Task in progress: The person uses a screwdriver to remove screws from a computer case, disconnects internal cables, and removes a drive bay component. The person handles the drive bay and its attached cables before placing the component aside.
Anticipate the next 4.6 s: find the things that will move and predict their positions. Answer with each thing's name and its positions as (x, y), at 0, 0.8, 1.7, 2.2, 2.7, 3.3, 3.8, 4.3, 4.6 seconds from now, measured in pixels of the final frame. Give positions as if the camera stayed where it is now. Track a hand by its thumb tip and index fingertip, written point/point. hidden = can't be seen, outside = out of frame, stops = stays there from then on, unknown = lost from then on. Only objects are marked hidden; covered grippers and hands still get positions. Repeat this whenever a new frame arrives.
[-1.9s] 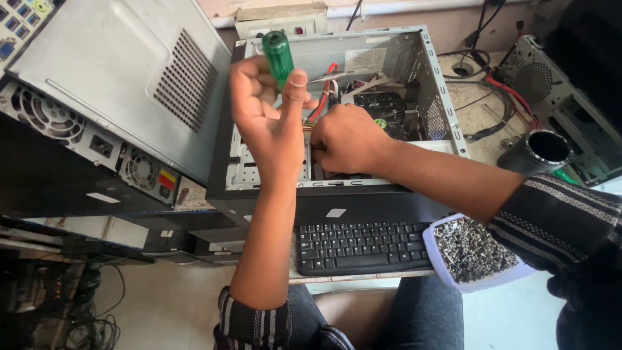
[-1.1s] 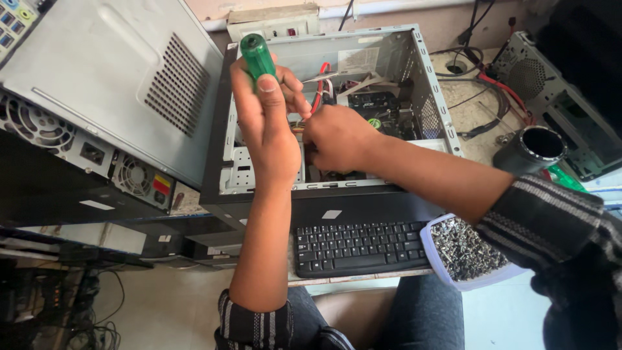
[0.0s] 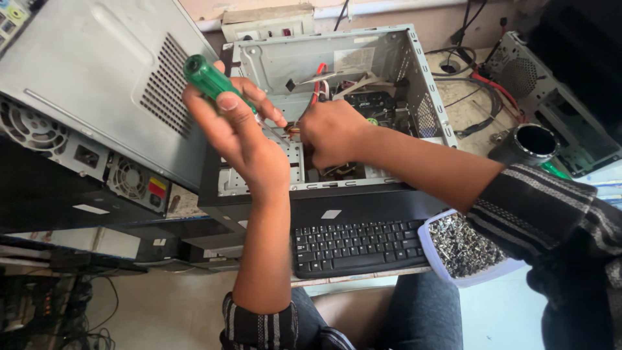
green-handled screwdriver: (229, 98) (249, 92) (273, 83) (272, 86) (266, 79) (261, 86) (269, 85) (266, 84) (264, 82)
left hand: (222, 96)/(223, 72) (236, 87)/(248, 67) (253, 69)/(274, 62) (241, 63)/(286, 67) (245, 76)/(261, 59) (229, 71)/(264, 64) (242, 72)/(278, 67) (245, 65)/(272, 62) (234, 73)/(257, 64)

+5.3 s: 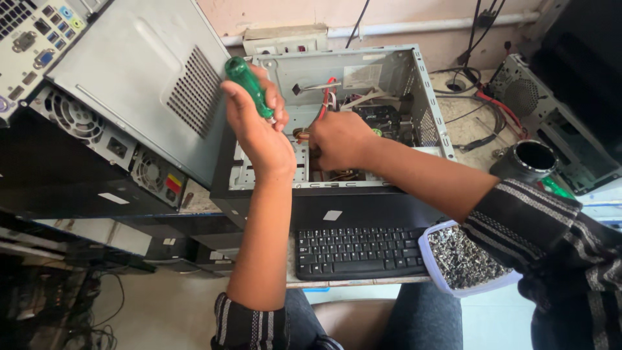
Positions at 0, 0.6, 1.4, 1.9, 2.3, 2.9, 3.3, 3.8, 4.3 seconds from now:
green-handled screwdriver: (258, 97) (259, 99) (263, 98) (266, 95) (273, 86) (267, 95) (270, 94) (271, 92) (272, 89)
left hand: (221, 85)/(258, 76) (223, 87)/(262, 78) (226, 87)/(261, 74) (236, 79)/(270, 73) (234, 65)/(288, 73) (227, 75)/(271, 78) (230, 73)/(275, 78) (234, 75)/(277, 81) (277, 69)/(285, 63)

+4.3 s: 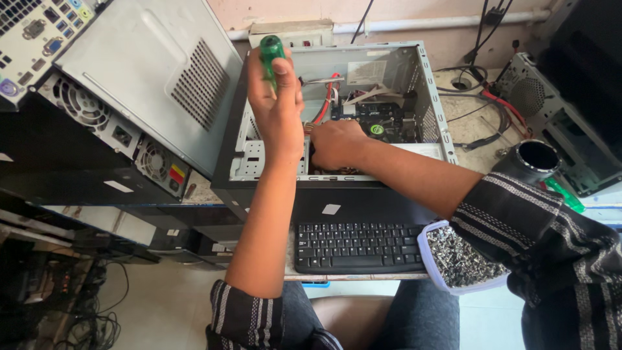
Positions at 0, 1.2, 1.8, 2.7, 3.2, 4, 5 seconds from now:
green-handled screwdriver: (275, 78) (273, 82) (271, 83) (276, 80) (290, 79) (270, 75) (293, 79)
left hand: (280, 58)/(289, 53) (233, 62)/(276, 56) (229, 62)/(274, 56) (255, 54)/(270, 60) (271, 65)/(286, 56) (259, 59)/(274, 65) (270, 56)/(293, 54)
right hand: (318, 161)/(322, 151) (319, 160)/(309, 135) (319, 160)/(324, 150) (317, 160)/(322, 149) (318, 160)/(320, 149) (319, 160)/(322, 148) (320, 159)/(315, 139)

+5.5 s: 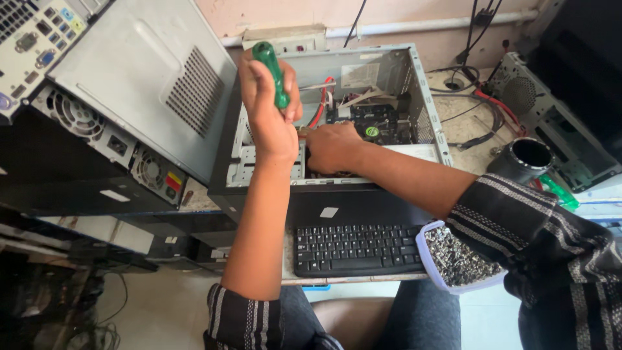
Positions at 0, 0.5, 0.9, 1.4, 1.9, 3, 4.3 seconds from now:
green-handled screwdriver: (276, 87) (284, 85) (291, 88) (285, 75) (290, 83) (279, 82) (258, 106)
left hand: (250, 71)/(277, 67) (262, 67)/(286, 64) (260, 58)/(300, 71) (277, 78)/(291, 67) (280, 69)/(295, 80) (256, 67)/(287, 80) (266, 105)/(254, 103)
right hand: (316, 162)/(313, 145) (316, 163)/(320, 154) (315, 162)/(321, 153) (316, 162)/(318, 152) (316, 164)/(319, 153) (318, 163)/(322, 153) (333, 147)/(325, 141)

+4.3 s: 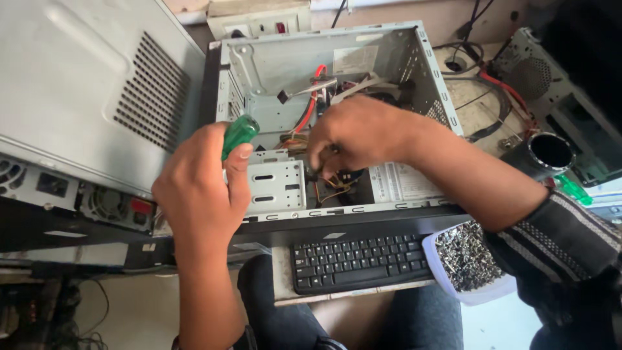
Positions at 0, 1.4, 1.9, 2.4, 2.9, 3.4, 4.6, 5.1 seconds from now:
green-handled screwdriver: (236, 138) (226, 126) (223, 124) (227, 120) (228, 122) (231, 128) (319, 45) (587, 99)
bunch of red and grey data cables: (317, 88) (322, 88) (326, 89) (323, 88) (322, 81) (306, 85) (321, 85) (326, 97)
left hand: (247, 138)/(230, 133) (236, 128)/(215, 134) (233, 127)/(211, 127) (235, 124)/(213, 123) (238, 125)/(218, 126) (244, 129)/(223, 132) (315, 66)/outside (333, 82)/(341, 64)
right hand: (330, 173)/(321, 165) (370, 87)/(368, 80) (336, 94)/(343, 95) (337, 92)/(346, 97) (334, 84)/(328, 69) (296, 80)/(298, 82) (333, 64)/(319, 41) (603, 109)/(593, 106)

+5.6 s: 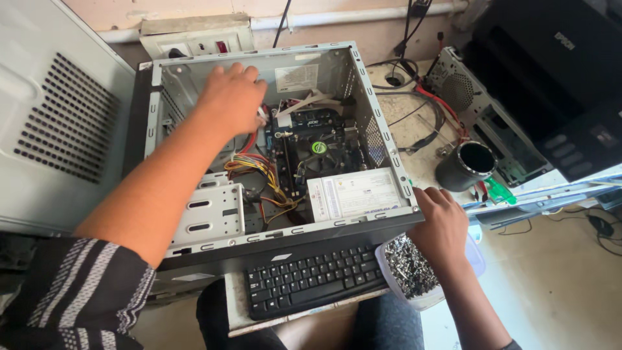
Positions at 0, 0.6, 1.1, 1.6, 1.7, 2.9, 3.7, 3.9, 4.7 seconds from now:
bunch of red and grey data cables: (260, 115) (256, 116) (258, 104) (255, 101) (256, 102) (260, 112) (260, 110) (263, 110) (261, 102)
left hand: (260, 123)/(258, 94) (251, 105)/(255, 98) (242, 95)/(246, 94) (244, 100)/(244, 91) (242, 100)/(243, 91) (249, 99)/(247, 92) (249, 97)/(248, 90) (252, 98)/(247, 90) (247, 106)/(238, 105)
right hand: (418, 220)/(413, 193) (371, 116)/(369, 105) (267, 100)/(273, 95) (276, 107)/(271, 105) (275, 108)/(270, 104) (276, 112)/(276, 101) (275, 105)/(272, 100) (273, 102)/(271, 99) (271, 100)/(275, 98)

